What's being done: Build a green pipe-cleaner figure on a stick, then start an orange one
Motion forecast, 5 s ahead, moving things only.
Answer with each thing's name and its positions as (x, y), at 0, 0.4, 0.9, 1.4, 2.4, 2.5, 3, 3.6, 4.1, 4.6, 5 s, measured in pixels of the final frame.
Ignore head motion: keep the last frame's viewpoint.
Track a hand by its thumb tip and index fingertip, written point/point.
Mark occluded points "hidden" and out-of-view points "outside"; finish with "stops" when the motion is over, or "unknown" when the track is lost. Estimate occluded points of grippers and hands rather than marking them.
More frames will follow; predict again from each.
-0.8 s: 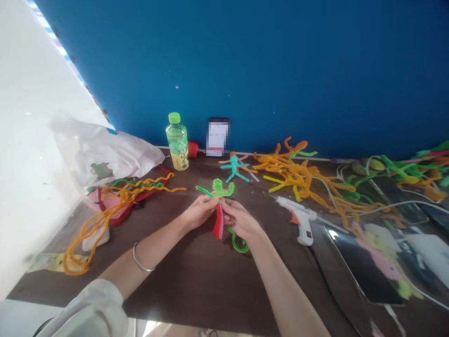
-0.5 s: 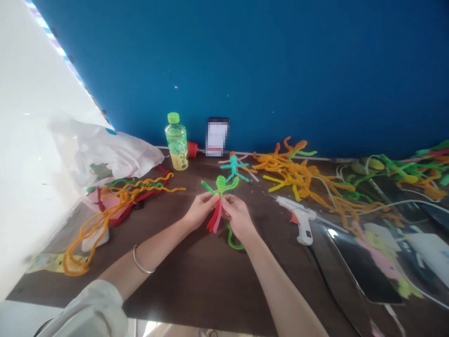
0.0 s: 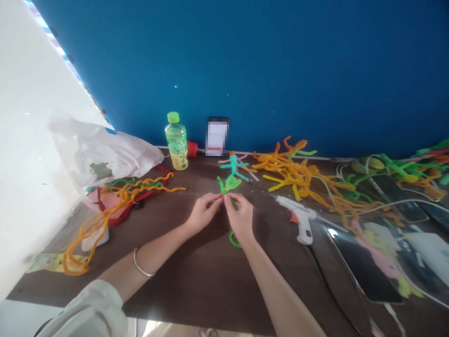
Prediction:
left hand: (224, 201)/(226, 199) (220, 200)/(222, 194) (218, 194)/(219, 194) (218, 200)/(218, 200) (221, 205)/(225, 195) (220, 203)/(225, 193) (217, 195)/(219, 194) (216, 197)/(217, 195) stops

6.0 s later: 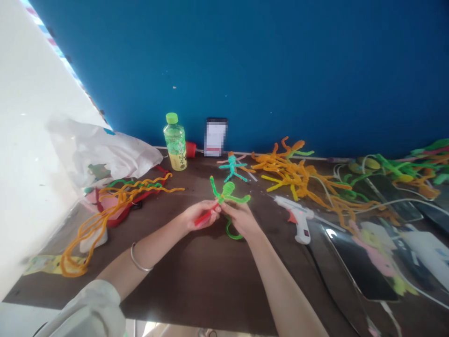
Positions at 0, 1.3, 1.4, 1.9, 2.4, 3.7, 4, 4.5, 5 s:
left hand: (219, 203)/(219, 204) (215, 194)/(218, 194) (215, 194)/(218, 193) (215, 200)/(215, 199) (217, 203)/(218, 204) (217, 196)/(219, 194) (217, 196)/(219, 194) (217, 202)/(219, 199) (215, 204)/(216, 201)

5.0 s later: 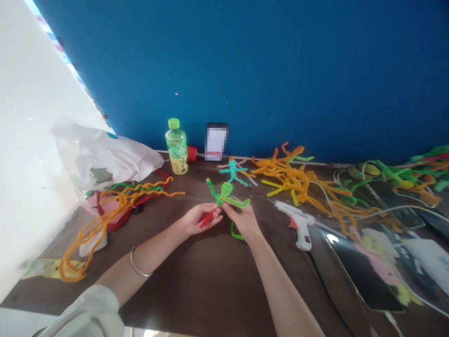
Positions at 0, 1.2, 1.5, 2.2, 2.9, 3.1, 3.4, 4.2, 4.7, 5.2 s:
left hand: (215, 209)/(216, 206) (221, 202)/(217, 203) (218, 201)/(218, 205) (220, 205)/(220, 213) (218, 203)/(219, 199) (217, 202)/(217, 198) (218, 206)/(219, 201) (219, 206)/(222, 204) (217, 200)/(219, 205) (218, 207)/(220, 208)

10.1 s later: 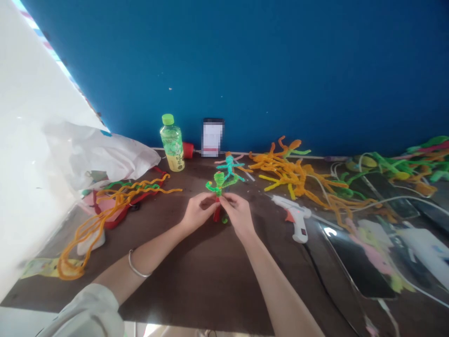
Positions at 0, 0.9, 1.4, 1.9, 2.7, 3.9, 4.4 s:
green pipe-cleaner figure with red and pink stems: (218, 191) (216, 190) (219, 193) (220, 195) (220, 196) (211, 189) (205, 184)
left hand: (219, 204)/(218, 198) (215, 199)/(215, 196) (216, 201)/(217, 199) (217, 202)/(214, 208) (216, 200)/(214, 207) (210, 196)/(207, 200) (205, 190)/(201, 194)
right hand: (219, 197)/(218, 197) (218, 200)/(218, 198) (222, 197)/(222, 200) (221, 202)/(222, 200) (223, 209)/(221, 203) (224, 200)/(229, 203) (237, 194)/(242, 197)

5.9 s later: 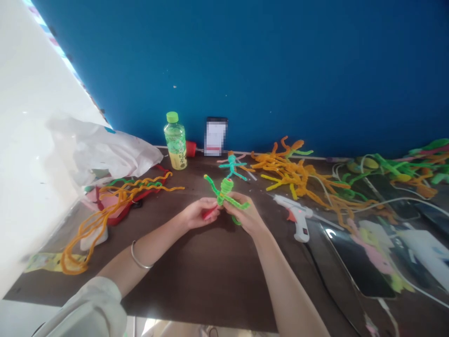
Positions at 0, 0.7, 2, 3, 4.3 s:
left hand: (218, 205)/(219, 204) (219, 201)/(221, 198) (222, 201)/(219, 193) (216, 205)/(217, 202) (218, 200)/(219, 198)

